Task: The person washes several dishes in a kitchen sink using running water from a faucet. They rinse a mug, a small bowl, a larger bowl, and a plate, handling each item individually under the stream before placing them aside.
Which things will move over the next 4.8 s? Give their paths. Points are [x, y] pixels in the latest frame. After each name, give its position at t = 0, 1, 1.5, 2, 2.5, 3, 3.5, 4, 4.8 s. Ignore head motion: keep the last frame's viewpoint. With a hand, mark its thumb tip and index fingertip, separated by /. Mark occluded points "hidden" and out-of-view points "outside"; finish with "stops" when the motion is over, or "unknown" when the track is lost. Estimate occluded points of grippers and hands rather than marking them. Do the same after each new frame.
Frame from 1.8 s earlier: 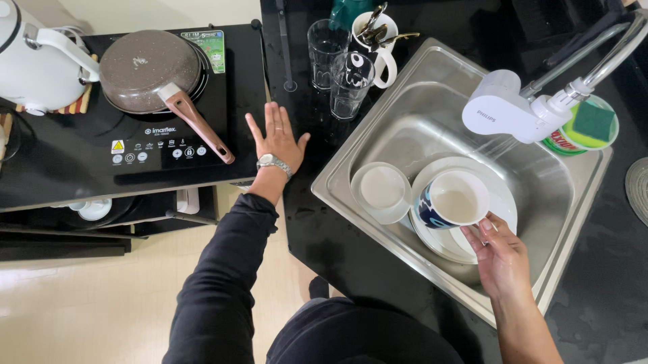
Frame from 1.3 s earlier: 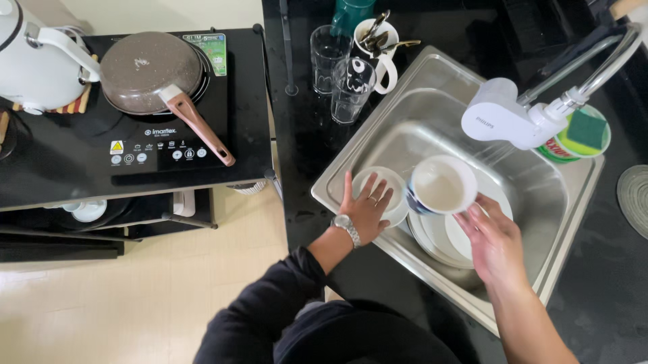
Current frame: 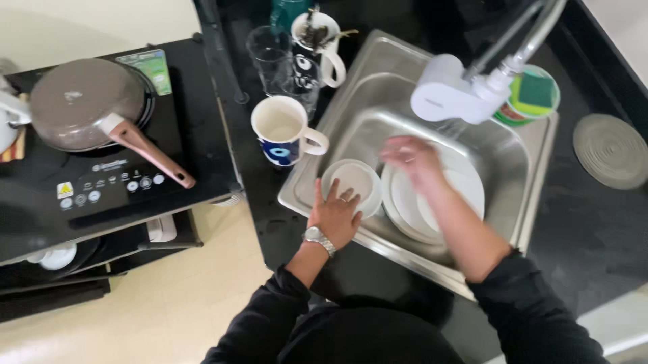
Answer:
large deep white bowl: [455, 194] [455, 194] [454, 193] [460, 157] [427, 150] [425, 154] [419, 161] [416, 149] [427, 168]
left hand: [362, 219]/[360, 202] [466, 115]/[472, 130] [435, 155]/[427, 152] [409, 164]/[411, 160] [392, 153]/[399, 147] [397, 152]/[402, 147] [400, 152]/[403, 147] [378, 149]/[388, 144] [386, 161]/[398, 158]
right hand: [400, 143]/[392, 144] [442, 242]/[445, 229] [440, 233]/[437, 232] [470, 175]/[471, 168] [466, 137]/[448, 140] [457, 150]/[463, 143] [420, 149]/[415, 137] [413, 190]/[438, 162] [458, 166]/[448, 165]

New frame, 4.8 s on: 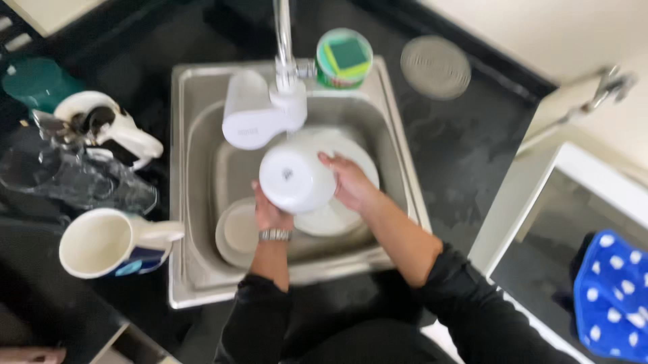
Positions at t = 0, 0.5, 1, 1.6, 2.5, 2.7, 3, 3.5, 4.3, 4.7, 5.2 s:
large deep white bowl: [297, 177] [310, 166] [299, 165] [297, 160] [271, 168] [291, 172] [317, 173] [342, 177] [429, 110] [440, 113] [439, 113]
left hand: [259, 189]/[272, 176] [285, 179]/[279, 173] [281, 181]/[261, 163] [287, 182]/[266, 166] [267, 183]/[250, 188] [272, 182]/[259, 178] [276, 181]/[271, 169] [292, 180]/[298, 176] [299, 193]/[304, 189] stops
right hand: [320, 160]/[314, 161] [314, 207]/[320, 205] [292, 180]/[281, 163] [328, 177]/[343, 147] [281, 149]/[279, 133] [301, 154]/[287, 142] [337, 160]/[310, 146] [370, 180]/[342, 162] [450, 128]/[460, 114] [461, 129]/[472, 117] [462, 130]/[465, 129]

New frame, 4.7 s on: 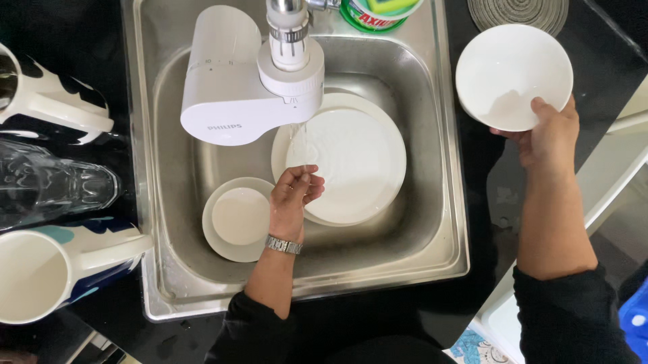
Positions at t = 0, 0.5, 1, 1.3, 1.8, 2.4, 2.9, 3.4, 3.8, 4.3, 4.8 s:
large deep white bowl: [513, 78] [512, 79] [525, 118] stops
small cream bowl with logo on base: [241, 215] [241, 215] [241, 215] [241, 215] [243, 214] [294, 131] [307, 136] [300, 147] [303, 139] [305, 143] [291, 135]
left hand: [308, 180]/[316, 175] [308, 178]/[317, 173] [279, 176]/[286, 165] [259, 208]/[256, 205] [265, 222]/[267, 216] [283, 145]/[275, 143] [286, 151]/[286, 139] [283, 155]/[286, 144] [276, 156]/[277, 146] [279, 151]/[300, 139] [278, 150]/[272, 129]
right hand: [541, 106]/[559, 87] [540, 109]/[543, 104] [368, 218]/[353, 207] [363, 210]/[349, 204] [358, 209]/[345, 205] [360, 208]/[347, 203] [357, 208]/[344, 198] [322, 207]/[291, 191] [322, 135]/[330, 103] [324, 169]/[317, 176] [317, 181]/[285, 150]

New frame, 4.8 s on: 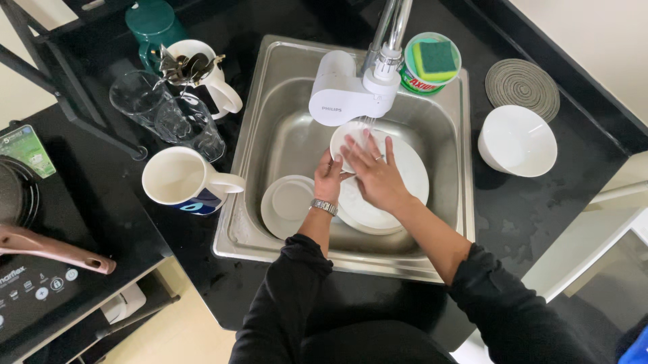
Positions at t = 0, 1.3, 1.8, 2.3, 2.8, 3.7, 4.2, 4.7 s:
small cream bowl with logo on base: [351, 145] [500, 130] [515, 143] [503, 145] [503, 139] [506, 145] stops
small white bowl: [291, 201] [291, 201] [291, 201] [291, 201] [291, 196] [356, 141] [346, 147] [343, 146]
left hand: [340, 153]/[338, 140] [360, 176]/[367, 176] [358, 177]/[364, 178] [348, 179]/[354, 176] [309, 224]/[302, 213] [345, 140]/[347, 139] [327, 147]/[327, 147] [325, 144]/[327, 142]
right hand: [360, 185]/[345, 154] [534, 140]/[532, 126] [539, 152]/[543, 140] [503, 149]/[528, 139] [502, 146]/[527, 131] [395, 224]/[386, 214] [389, 218]/[379, 207] [360, 172]/[351, 149]

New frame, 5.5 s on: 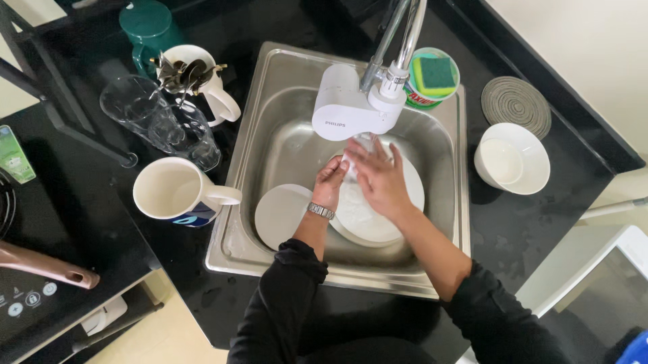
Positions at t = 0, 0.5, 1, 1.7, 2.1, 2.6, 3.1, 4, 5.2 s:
small white bowl: [354, 157] [337, 157] [360, 158] [362, 159] [361, 158] [371, 174] [502, 166] [513, 151] [520, 160]
shallow white dish: [282, 214] [282, 214] [282, 214] [282, 214] [282, 214] [282, 214] [282, 214] [282, 214] [297, 221]
left hand: [349, 162]/[355, 159] [331, 157]/[332, 156] [335, 157]/[342, 151] [346, 158]/[344, 145] [337, 156]/[344, 145] [348, 159]/[363, 159] [344, 170]/[353, 173] [342, 171]/[350, 170] [285, 203]/[280, 196]
right hand: [358, 175]/[348, 160] [341, 189]/[342, 158] [381, 151]/[371, 152] [357, 192]/[351, 166] [359, 189]/[361, 185] [392, 178]/[384, 179] [493, 191]/[500, 182] [499, 175]/[501, 166] [389, 236]/[381, 235]

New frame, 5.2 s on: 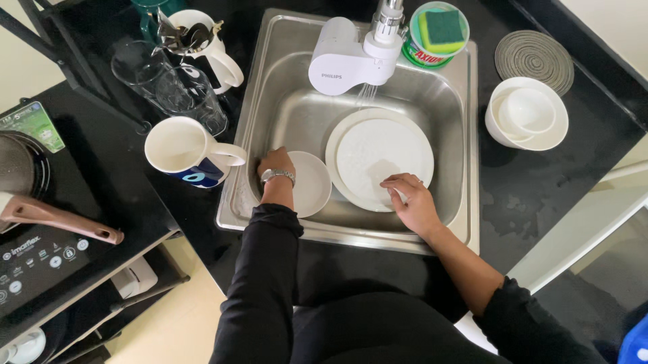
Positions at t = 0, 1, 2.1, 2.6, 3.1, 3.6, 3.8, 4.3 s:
shallow white dish: [302, 184] [315, 154] [355, 129] [366, 134] [358, 135] [362, 134] [356, 141] [368, 128]
left hand: [290, 167]/[286, 162] [294, 138]/[304, 130] [328, 139]/[320, 133] [332, 135]/[332, 135] [347, 147]/[350, 139] [361, 152]/[359, 151] [360, 123]/[359, 122] [381, 159]/[387, 144]
right hand: [391, 194]/[382, 193] [389, 197]/[381, 196] [397, 178]/[398, 166] [375, 158]/[382, 152] [374, 147]/[374, 143] [388, 144]/[379, 143] [380, 145]/[371, 146] [395, 139]/[379, 142]

